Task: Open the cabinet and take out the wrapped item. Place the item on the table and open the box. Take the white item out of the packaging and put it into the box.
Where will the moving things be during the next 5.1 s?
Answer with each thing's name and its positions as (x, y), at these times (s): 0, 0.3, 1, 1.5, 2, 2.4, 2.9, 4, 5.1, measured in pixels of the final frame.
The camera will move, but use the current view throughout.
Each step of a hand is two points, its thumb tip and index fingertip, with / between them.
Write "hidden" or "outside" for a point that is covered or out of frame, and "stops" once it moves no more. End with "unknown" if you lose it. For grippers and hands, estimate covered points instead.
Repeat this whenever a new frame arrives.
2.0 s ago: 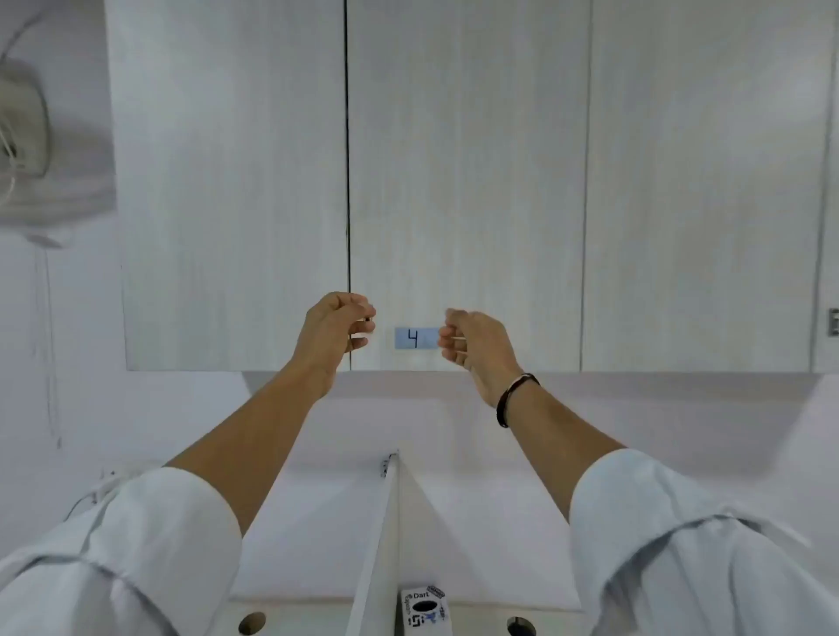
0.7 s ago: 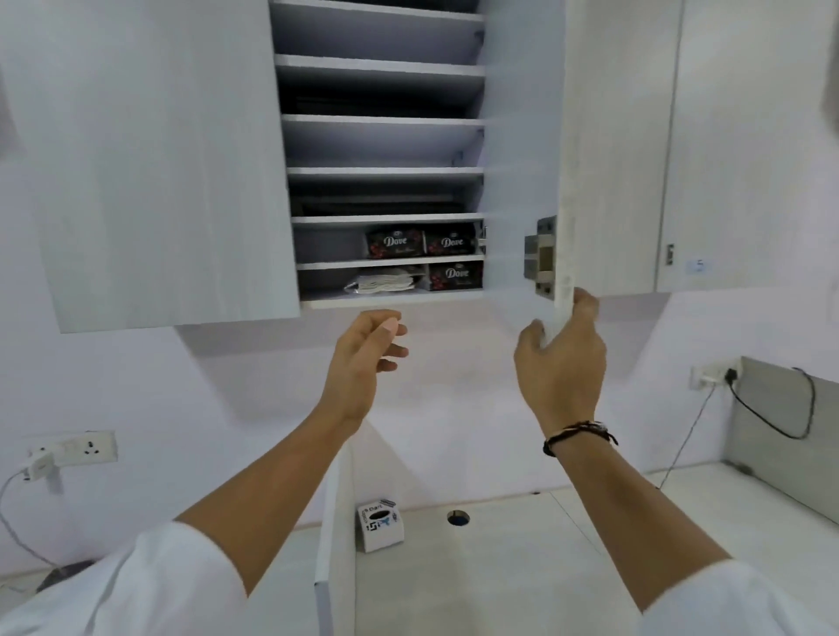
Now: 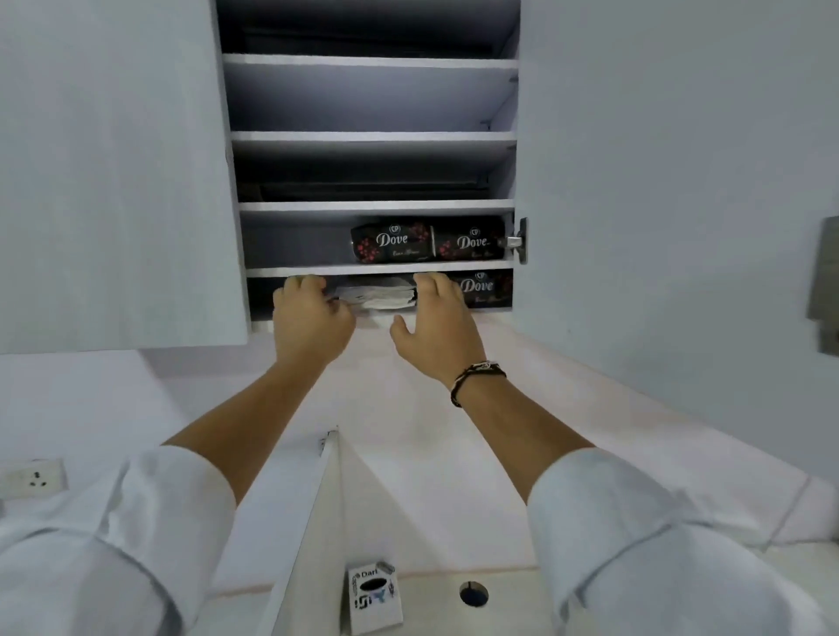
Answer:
clear and black Dove plastic wrapper: (374, 292) (378, 296) (402, 522) outside outside outside outside outside outside
stack of white tissues: (378, 295) (378, 302) (412, 511) outside outside outside outside outside outside
white tissue box with stickers: (375, 597) (375, 597) (375, 597) (375, 597) (370, 588) (393, 632) outside outside outside
left hand: (336, 305)/(328, 302) (359, 303)/(358, 310) (385, 588)/(369, 561) outside (365, 625)/(368, 617) outside outside outside outside
right hand: (399, 319)/(418, 288) (393, 288)/(415, 288) (440, 554)/(457, 530) outside (376, 614)/(366, 592) (388, 623)/outside outside outside outside

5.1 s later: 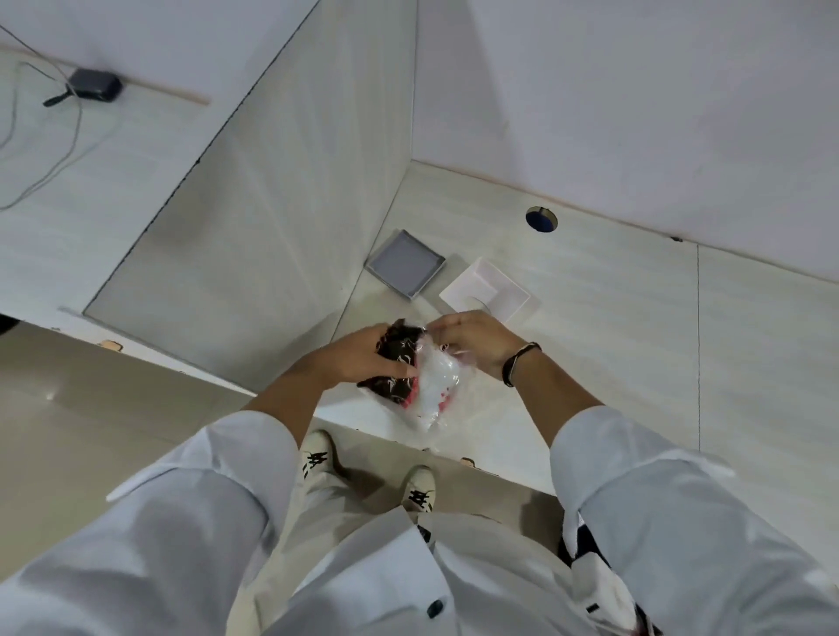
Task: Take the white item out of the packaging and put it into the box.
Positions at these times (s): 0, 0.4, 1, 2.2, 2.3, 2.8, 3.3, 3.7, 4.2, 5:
clear and black Dove plastic wrapper: (417, 372) (397, 341) (398, 334) (413, 346) (416, 348) (417, 351) (418, 345) (438, 349) (436, 333) (403, 345)
stack of white tissues: (429, 375) (406, 342) (408, 335) (420, 350) (423, 352) (424, 357) (425, 352) (440, 355) (447, 335) (495, 311)
left hand: (417, 370)/(407, 344) (376, 345)/(379, 341) (375, 336)/(376, 321) (367, 314)/(398, 328) (370, 316)/(402, 331) (376, 317)/(403, 335) (379, 313)/(401, 330) (453, 335)/(424, 329) (432, 332)/(426, 345) (348, 340)/(345, 314)
right hand: (434, 341)/(426, 337) (455, 335)/(450, 332) (454, 340)/(449, 334) (451, 315)/(433, 331) (442, 326)/(430, 343) (441, 316)/(437, 343) (454, 308)/(438, 330) (437, 328)/(436, 336) (434, 335)/(454, 356) (489, 296)/(500, 293)

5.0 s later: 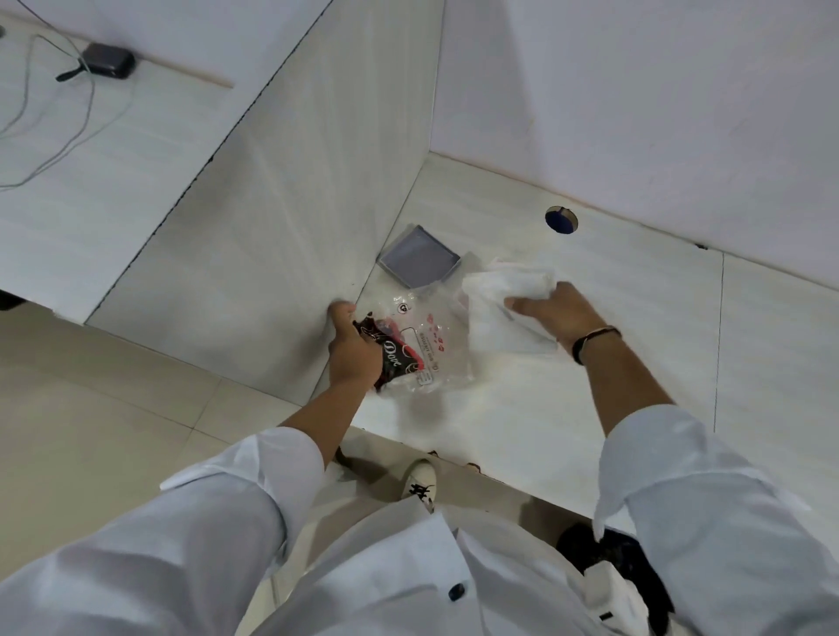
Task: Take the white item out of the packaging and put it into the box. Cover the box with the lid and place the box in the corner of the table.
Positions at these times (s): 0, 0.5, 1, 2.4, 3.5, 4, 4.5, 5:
clear and black Dove plastic wrapper: (413, 345) (408, 392) (429, 390) (421, 382) (410, 390) (412, 398) (417, 400) (409, 402)
stack of white tissues: (506, 309) (480, 314) (469, 318) (477, 329) hidden hidden hidden hidden
white tissue box with stickers: (503, 303) (503, 303) (477, 316) (479, 334) (476, 352) stops
gray square box lid: (418, 257) (418, 257) (418, 257) (418, 257) (495, 325) (483, 331) (481, 335) (479, 343)
left hand: (358, 339)/(356, 311) (403, 330)/(410, 336) (450, 316)/(436, 316) (453, 302)/(439, 328) (447, 320)/(445, 307) (459, 315)/(454, 309) (457, 319)/(460, 326) (454, 322)/(453, 330)
right hand: (506, 302)/(516, 298) (481, 296)/(487, 304) (484, 314)/(489, 298) (514, 319)/(514, 318) (527, 306)/(524, 314) (513, 306)/(515, 312) (500, 309)/(518, 318) (491, 326)/(517, 334)

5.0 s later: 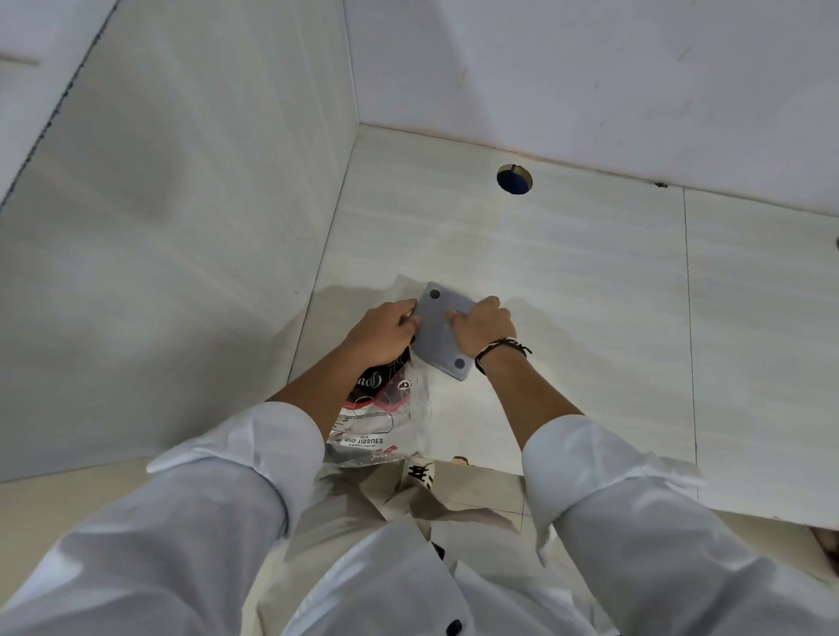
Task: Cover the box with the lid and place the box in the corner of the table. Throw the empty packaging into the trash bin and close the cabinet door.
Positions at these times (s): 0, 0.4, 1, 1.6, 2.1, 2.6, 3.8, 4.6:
clear and black Dove plastic wrapper: (380, 409) (380, 410) (377, 377) (397, 328) (409, 214) (462, 310) (731, 611) hidden
white tissue box with stickers: (443, 341) (444, 337) (455, 262) (421, 230) (394, 140) (394, 152) stops
gray square box lid: (447, 329) (447, 323) (448, 288) hidden hidden hidden hidden hidden
left hand: (414, 316)/(415, 323) (412, 317)/(416, 322) (405, 300)/(414, 264) (391, 236)/(386, 237) (357, 163)/(357, 156) (407, 225)/(402, 247) (669, 567)/(661, 568) (639, 527)/(644, 527)
right hand: (455, 312)/(484, 314) (481, 312)/(487, 327) (512, 264)/(487, 288) (435, 243)/(451, 233) (421, 139)/(425, 159) (465, 331)/(471, 302) outside (634, 560)/(644, 547)

